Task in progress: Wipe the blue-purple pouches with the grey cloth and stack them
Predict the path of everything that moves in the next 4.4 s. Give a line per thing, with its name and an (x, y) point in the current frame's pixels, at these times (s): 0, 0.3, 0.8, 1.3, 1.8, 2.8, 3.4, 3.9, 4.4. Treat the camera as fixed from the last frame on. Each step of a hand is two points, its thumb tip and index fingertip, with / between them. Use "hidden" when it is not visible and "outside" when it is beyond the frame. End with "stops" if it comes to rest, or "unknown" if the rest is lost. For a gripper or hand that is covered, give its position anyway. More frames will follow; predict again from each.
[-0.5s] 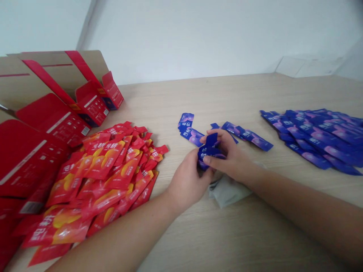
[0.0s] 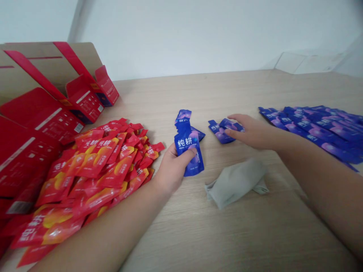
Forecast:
bunch of blue-purple pouches: (189, 151) (187, 149) (185, 151) (196, 162) (191, 160) (190, 162) (182, 154) (185, 159) (185, 162)
blue-purple pouch: (239, 128) (243, 130) (214, 142) hidden hidden hidden hidden hidden hidden
blue-purple pouch: (220, 132) (220, 132) (220, 132) (220, 132) (220, 132) hidden (191, 141) hidden hidden
blue-purple pouch: (196, 134) (196, 134) (196, 134) (196, 134) (196, 134) (196, 134) (196, 134) (196, 134) (183, 136)
left hand: (199, 148)/(193, 144) (195, 144)/(191, 142) (192, 144)/(189, 140) (218, 172)/(200, 138) (197, 155)/(196, 151) (198, 156)/(194, 148) (200, 150)/(187, 137) (194, 150)/(186, 135) (199, 156)/(189, 137)
right hand: (226, 131)/(224, 122) (244, 136)/(241, 127) (212, 133)/(205, 124) (205, 186)/(190, 139) (237, 137)/(226, 124) unknown

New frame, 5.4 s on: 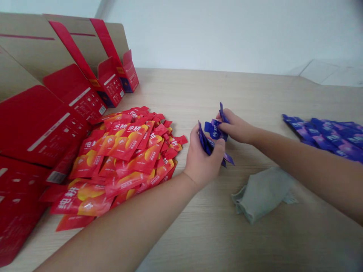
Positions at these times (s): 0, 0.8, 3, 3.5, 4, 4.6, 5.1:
grey cloth: (263, 193) (263, 193) (263, 193) (254, 229) (244, 168) (230, 175) (240, 148)
bunch of blue-purple pouches: (209, 145) (216, 150) (277, 132) stops
blue-purple pouch: hidden hidden (243, 142) (219, 154) (226, 159) (223, 168) (225, 169)
left hand: (224, 141)/(204, 124) (234, 150)/(210, 124) (247, 176)/(234, 136) (224, 152)/(210, 130) (244, 184)/(225, 143) (224, 193)/(219, 142) (225, 194)/(224, 145)
right hand: (217, 127)/(214, 122) (224, 183)/(208, 134) unknown

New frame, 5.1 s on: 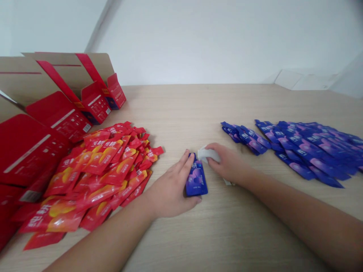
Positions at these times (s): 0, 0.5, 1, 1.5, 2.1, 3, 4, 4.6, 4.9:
grey cloth: (210, 156) (200, 172) (203, 172) (203, 166) (197, 181) (199, 184) (219, 156) (205, 172) (206, 170)
blue-purple pouch: (196, 177) (195, 175) (197, 180) (200, 182) (199, 182) (199, 180) (198, 178) (201, 181) (202, 181)
left hand: (197, 201)/(193, 154) (200, 197)/(192, 155) (202, 203)/(189, 151) (202, 205)/(195, 156) (203, 203)/(194, 158) (203, 201)/(195, 160) (199, 186)/(194, 168) (206, 207)/(194, 159) (206, 196)/(196, 162)
right hand: (208, 160)/(203, 153) (198, 175)/(199, 173) (202, 174)/(198, 170) (203, 167)/(203, 171) (198, 185)/(196, 188) (199, 185)/(198, 188) (211, 154)/(212, 147) (202, 175)/(201, 175) (203, 172)/(201, 171)

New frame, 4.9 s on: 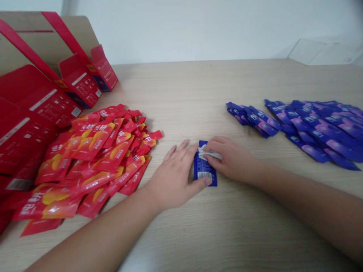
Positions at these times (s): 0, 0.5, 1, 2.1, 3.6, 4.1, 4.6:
grey cloth: (209, 154) (202, 171) (210, 164) (206, 159) (207, 170) (218, 136) (208, 194)
blue-purple pouch: (205, 165) (202, 165) (204, 167) (204, 166) (204, 162) (203, 152) (207, 146)
left hand: (209, 181)/(198, 146) (207, 185)/(196, 144) (209, 194)/(198, 145) (202, 186)/(199, 146) (210, 187)/(197, 144) (197, 163)/(198, 162) (206, 174)/(206, 168)
right hand: (205, 156)/(204, 155) (202, 173)/(201, 174) (206, 168)/(201, 165) (203, 163)/(201, 164) (203, 173)/(202, 172) (213, 135)/(211, 134) (198, 169)/(196, 136)

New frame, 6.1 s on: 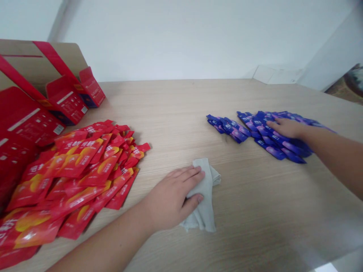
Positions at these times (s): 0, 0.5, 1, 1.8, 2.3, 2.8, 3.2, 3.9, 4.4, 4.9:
grey cloth: (202, 196) (202, 196) (202, 196) (202, 196) (202, 196) (202, 196) (202, 196) (193, 165) (193, 168) (188, 172)
bunch of blue-purple pouches: (228, 128) (226, 126) (219, 125) (216, 122) stops
blue-purple pouch: hidden hidden hidden hidden hidden (194, 155) (163, 153) (175, 162) (180, 171) (174, 155)
left hand: (201, 198)/(206, 175) (201, 199)/(206, 175) (202, 200)/(206, 175) (202, 200)/(206, 175) (202, 201)/(206, 175) (196, 185)/(183, 148) (175, 162)/(173, 153) (181, 176)/(173, 149) (189, 191)/(182, 164) (189, 185)/(182, 166)
right hand: (268, 117)/(277, 114) (232, 132)/(233, 119) (226, 134)/(225, 124) (215, 125)/(216, 107) (211, 125)/(212, 107) (187, 150)/(187, 132) (183, 197)/(179, 154) (195, 165)/(191, 155) (202, 174)/(185, 148) (198, 175)/(184, 166)

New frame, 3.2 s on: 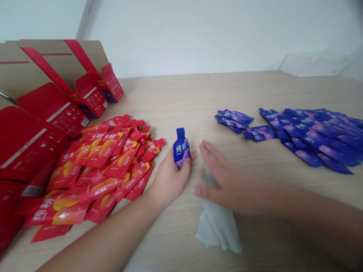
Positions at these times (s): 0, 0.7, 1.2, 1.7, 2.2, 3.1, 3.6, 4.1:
grey cloth: (218, 223) (212, 163) (211, 166) (205, 170) (207, 163) (206, 174) (225, 186) (231, 181)
blue-purple pouch: (181, 150) (194, 160) (199, 170) (194, 153) (194, 153) (194, 153) (196, 157) (196, 170)
left hand: (191, 159)/(189, 150) (196, 174)/(189, 146) (205, 190)/(198, 162) (205, 184)/(197, 164) (190, 173)/(194, 165) (193, 178)/(203, 174) (194, 172)/(197, 162) (206, 191)/(196, 153)
right hand: (200, 196)/(195, 152) (213, 165)/(209, 154) (220, 174)/(202, 145) (215, 175)/(200, 164) (223, 166)/(218, 164) (201, 188)/(195, 166) (211, 162)/(204, 158) (207, 156)/(203, 152)

